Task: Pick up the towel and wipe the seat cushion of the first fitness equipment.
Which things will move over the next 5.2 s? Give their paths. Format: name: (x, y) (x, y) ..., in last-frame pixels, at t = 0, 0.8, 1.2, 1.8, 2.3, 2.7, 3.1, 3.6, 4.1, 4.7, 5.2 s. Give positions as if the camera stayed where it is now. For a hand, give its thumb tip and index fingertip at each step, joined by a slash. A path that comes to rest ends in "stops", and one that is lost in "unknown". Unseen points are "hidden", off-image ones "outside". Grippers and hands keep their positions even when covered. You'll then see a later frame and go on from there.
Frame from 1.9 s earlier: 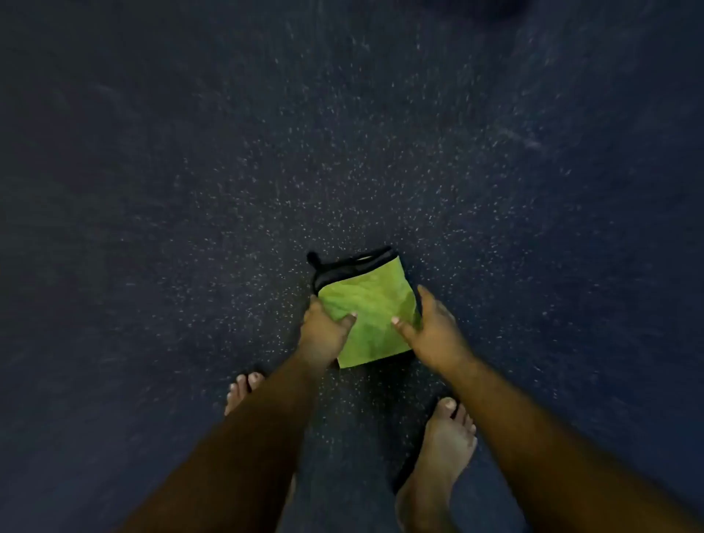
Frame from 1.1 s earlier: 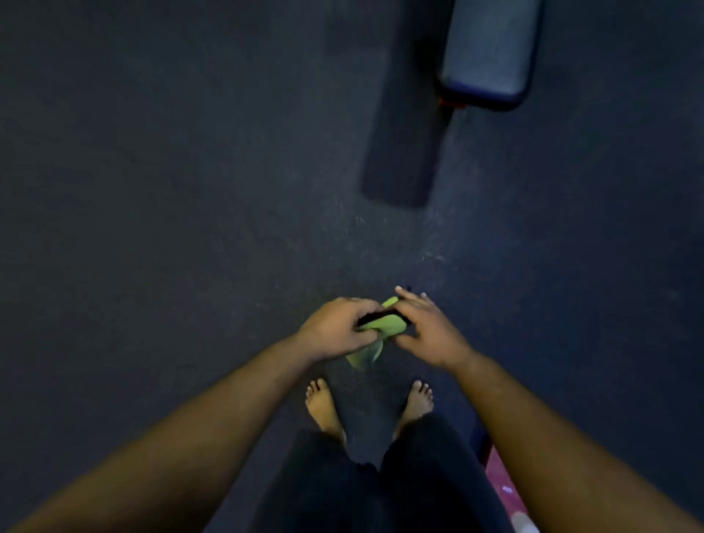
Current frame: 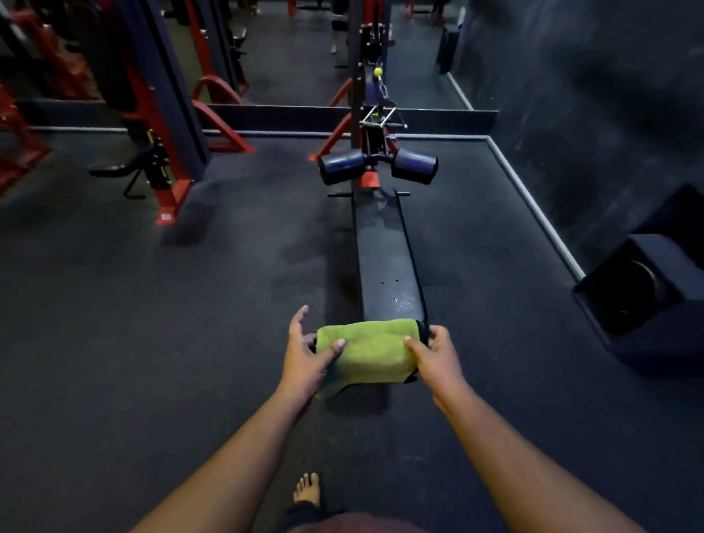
green towel with black trim: (368, 353) (405, 285) (405, 283) (401, 270) (403, 267) (404, 286) (396, 303) (375, 300) (379, 318) (415, 307) (407, 278)
left hand: (342, 346)/(309, 310) (386, 270)/(380, 269) (384, 278)/(378, 270) (384, 272)/(374, 264) (384, 273)/(375, 266) (384, 270)/(375, 263) (377, 273)/(369, 266) (365, 264)/(355, 259) (376, 280)/(372, 274) (384, 293)/(386, 283) (386, 277)/(383, 266)
right hand: (408, 339)/(418, 332) (423, 273)/(436, 273) (397, 280)/(415, 271) (386, 273)/(395, 259) (391, 268)/(400, 255) (390, 287)/(401, 275) (381, 312)/(390, 293) (362, 311)/(362, 288) (365, 331)/(375, 308) (405, 300)/(425, 300) (392, 279)/(405, 267)

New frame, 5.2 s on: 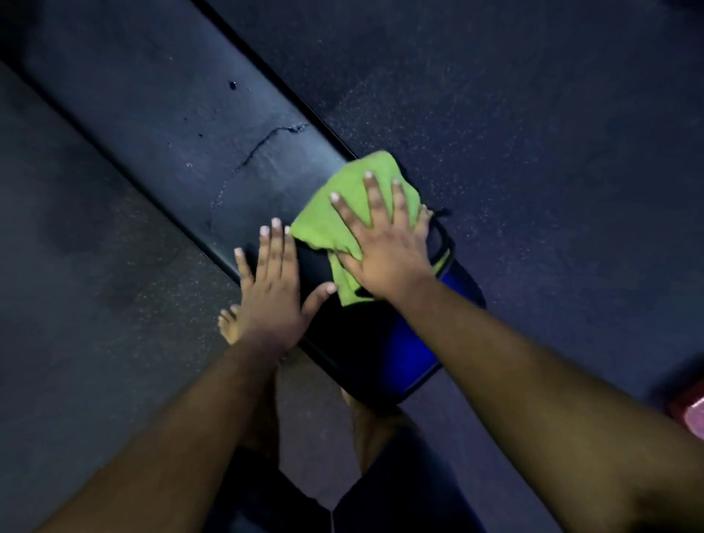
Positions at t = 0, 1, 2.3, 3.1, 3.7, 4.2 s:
green towel with black trim: (370, 225) (202, 64) outside outside (76, 55) outside
left hand: (331, 281)/(286, 231) (167, 138)/(127, 94) (40, 58)/outside (43, 88)/outside outside (20, 25)/outside
right hand: (337, 253)/(340, 193) (174, 101)/(170, 33) outside outside (78, 108)/(23, 38) outside

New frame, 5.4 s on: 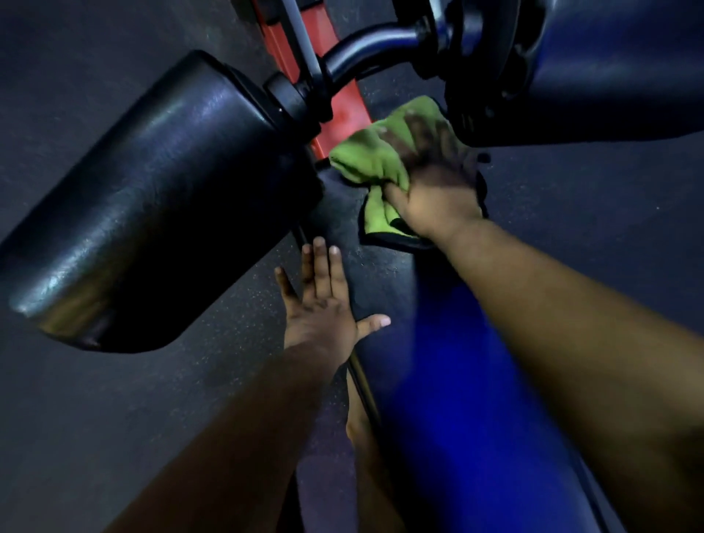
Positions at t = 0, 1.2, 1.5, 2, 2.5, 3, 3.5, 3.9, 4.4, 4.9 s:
green towel with black trim: (409, 173) (379, 275) (372, 297) (422, 236) (452, 293) (437, 399) (459, 479) (513, 529) outside outside
left hand: (389, 309)/(321, 246) (332, 350)/(303, 306) (329, 315)/(298, 294) (387, 336)/(353, 265) (394, 378)/(373, 298) (393, 422)/(380, 334) (415, 482)/(422, 397) outside/(458, 457) outside/(492, 497) outside
right hand: (386, 192)/(391, 136) (353, 318)/(332, 258) (330, 333)/(329, 273) (386, 253)/(401, 194) (412, 309)/(441, 255) (383, 402)/(423, 359) (403, 478)/(452, 439) (462, 502)/(516, 473) (507, 526)/(564, 505) outside

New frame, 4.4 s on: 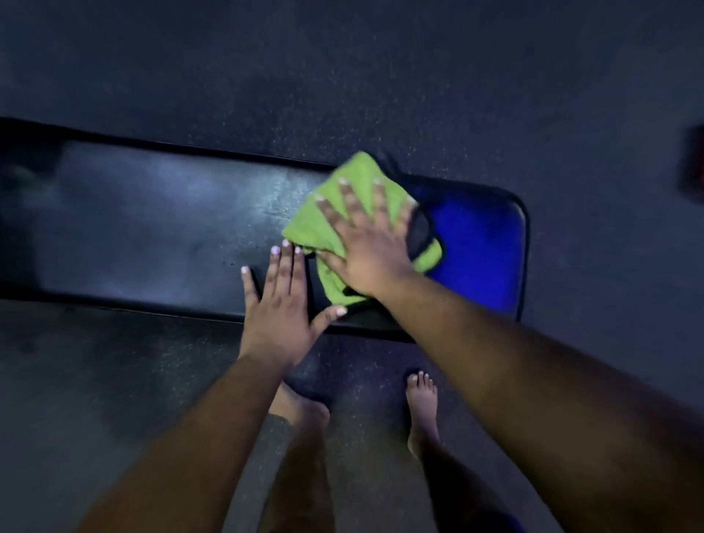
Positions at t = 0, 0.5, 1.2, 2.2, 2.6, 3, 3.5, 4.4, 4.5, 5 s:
green towel with black trim: (362, 227) (474, 290) (496, 247) hidden hidden hidden outside outside outside outside
left hand: (342, 303)/(294, 251) (418, 322)/(374, 265) (426, 327)/(389, 266) unknown
right hand: (320, 252)/(325, 196) (438, 307)/(452, 252) (471, 260)/(498, 215) unknown

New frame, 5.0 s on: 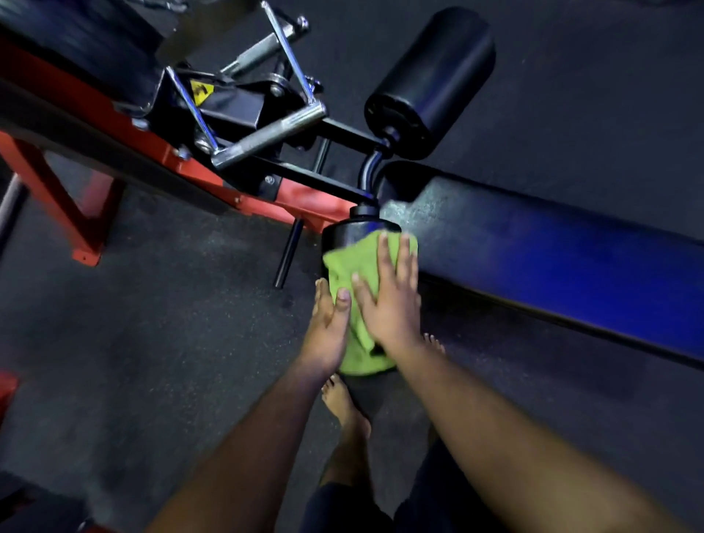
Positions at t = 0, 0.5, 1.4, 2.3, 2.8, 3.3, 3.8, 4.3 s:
green towel with black trim: (370, 297) (376, 291) (393, 335) (450, 52) (444, 52) (455, 53) (445, 57) (428, 71)
left hand: (344, 284)/(327, 275) (363, 276)/(327, 262) (379, 296)/(335, 264) (425, 132)/(373, 72) (411, 147)/(362, 79) (410, 143)/(362, 77) (397, 132)/(359, 73) (401, 137)/(358, 97)
right hand: (356, 274)/(385, 233) (371, 261)/(396, 226) (382, 343)/(385, 292) (414, 43)/(424, 22) (410, 30)/(418, 28) (443, 36)/(473, 10) (413, 60)/(433, 23) (386, 75)/(392, 68)

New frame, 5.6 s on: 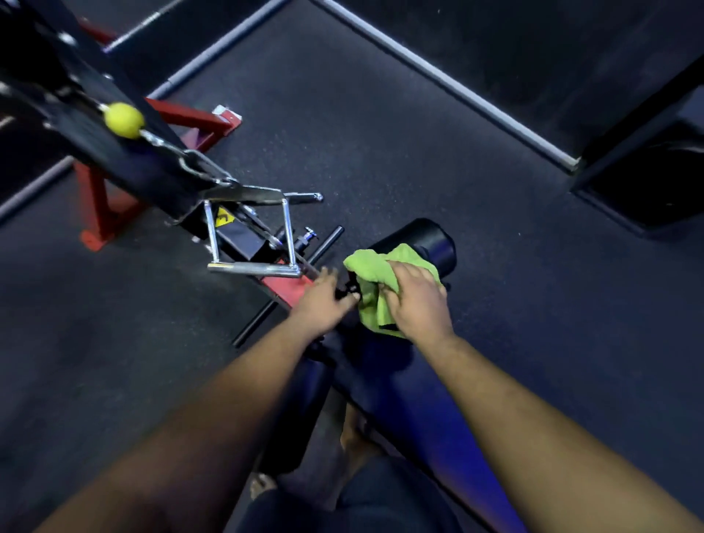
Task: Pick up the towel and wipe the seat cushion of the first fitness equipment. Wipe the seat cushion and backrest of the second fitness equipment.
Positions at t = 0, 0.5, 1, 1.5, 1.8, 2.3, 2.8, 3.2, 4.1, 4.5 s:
green towel with black trim: (391, 286) (235, 450) outside outside hidden hidden hidden hidden outside outside
left hand: (361, 292)/(338, 279) (230, 477)/(228, 425) outside unknown
right hand: (383, 288)/(386, 264) (236, 470)/(245, 402) outside outside unknown

